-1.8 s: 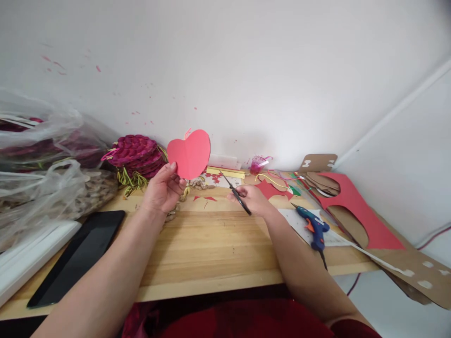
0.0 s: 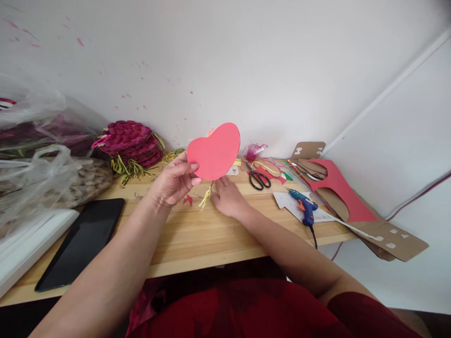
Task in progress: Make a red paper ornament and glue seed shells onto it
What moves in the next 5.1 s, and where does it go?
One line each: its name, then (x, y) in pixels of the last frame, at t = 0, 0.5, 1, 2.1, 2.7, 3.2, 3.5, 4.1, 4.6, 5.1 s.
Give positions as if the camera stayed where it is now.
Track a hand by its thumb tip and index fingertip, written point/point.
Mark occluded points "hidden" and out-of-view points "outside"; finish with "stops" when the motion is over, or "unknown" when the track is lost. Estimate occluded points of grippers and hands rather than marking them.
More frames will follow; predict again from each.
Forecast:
right hand: (211, 190)/(214, 177) (216, 179)/(216, 180) (216, 179)/(216, 180) (218, 174)/(213, 174) (201, 197)/(197, 191) (211, 187)/(205, 185) (190, 207)/(200, 187) (226, 250)/(237, 215) (185, 241)/(191, 204) (230, 239)/(229, 201)

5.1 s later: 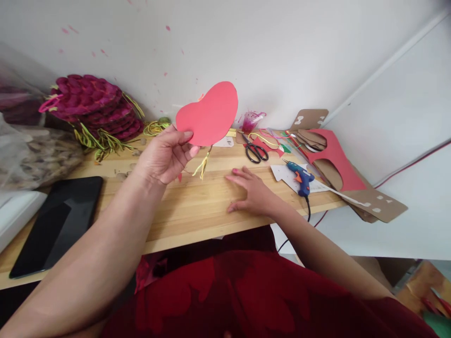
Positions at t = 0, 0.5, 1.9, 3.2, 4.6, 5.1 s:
red paper heart ornament with tassel: (208, 116) (209, 121) (213, 125) (214, 124) (229, 188) (228, 182)
left hand: (194, 134)/(186, 125) (196, 136)/(189, 125) (199, 140)/(194, 130) (200, 140)/(196, 122) (219, 182)/(224, 178) (224, 193)/(230, 179)
right hand: (227, 213)/(225, 176) (201, 184)/(204, 164) (224, 181)/(224, 183) (183, 165)/(177, 153) (243, 198)/(250, 206) (279, 179)/(282, 184)

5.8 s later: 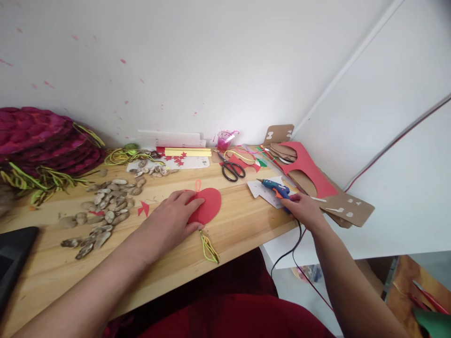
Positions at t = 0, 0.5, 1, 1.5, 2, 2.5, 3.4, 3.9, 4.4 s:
blue hot glue gun: (278, 191) (268, 181) (224, 165) (222, 160) (219, 161) stops
left hand: (200, 221)/(202, 201) (202, 220)/(202, 202) (197, 213)/(198, 203) (200, 216)/(196, 194) (98, 200)/(98, 208) (95, 207)/(100, 210) (96, 202)/(97, 205) (105, 203)/(106, 208) (85, 203)/(85, 208)
right hand: (278, 199)/(287, 202) (256, 197)/(255, 195) (216, 176)/(214, 175) (211, 169)/(212, 169) (211, 172)/(215, 174) (211, 171)/(212, 172) stops

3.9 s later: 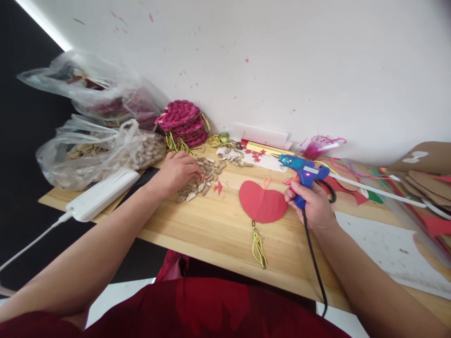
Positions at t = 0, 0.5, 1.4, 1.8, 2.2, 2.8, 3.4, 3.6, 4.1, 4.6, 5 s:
left hand: (199, 173)/(199, 176) (191, 168)/(190, 171) (227, 187)/(226, 186) (210, 178)/(206, 182) (185, 184)/(189, 184) (186, 192)/(188, 194) (209, 199)/(207, 201) (206, 198)/(208, 199) (214, 203)/(214, 204) stops

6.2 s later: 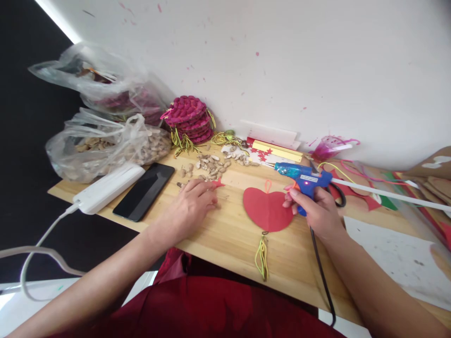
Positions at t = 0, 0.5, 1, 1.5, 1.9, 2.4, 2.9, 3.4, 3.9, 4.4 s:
tan seed shell: hidden hidden hidden hidden (235, 182) (236, 183) (236, 181) (237, 182) (259, 191) (265, 194)
left hand: (216, 203)/(218, 205) (180, 165)/(190, 163) (189, 165)/(193, 166) (233, 179)/(235, 182) (231, 172)/(232, 176) (232, 178)/(233, 181) (234, 173)/(237, 175) (236, 179)/(235, 182) (255, 187)/(254, 190) (262, 189)/(258, 192)

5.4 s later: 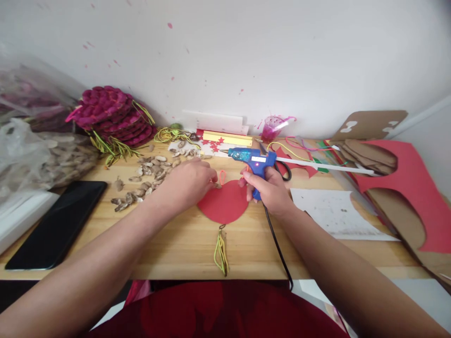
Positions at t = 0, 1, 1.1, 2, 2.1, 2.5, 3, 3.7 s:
blue hot glue gun: (256, 162) (260, 162) (266, 160) (267, 173) (267, 173) (268, 173) (268, 172) (264, 178)
tan seed shell: (217, 186) (219, 182) (220, 176) (212, 159) (212, 159) (212, 160) (214, 162) (209, 152)
left hand: (213, 182)/(212, 184) (215, 180)/(214, 181) (218, 175)/(216, 174) (212, 160)/(208, 165) (212, 160)/(209, 165) (211, 161)/(209, 164) (213, 163)/(212, 168) (207, 155)/(205, 159)
right hand: (243, 172)/(245, 175) (250, 168)/(245, 175) (255, 166)/(247, 176) (254, 181)/(248, 192) (254, 181)/(248, 193) (253, 181)/(249, 192) (254, 180)/(249, 191) (251, 188)/(247, 197)

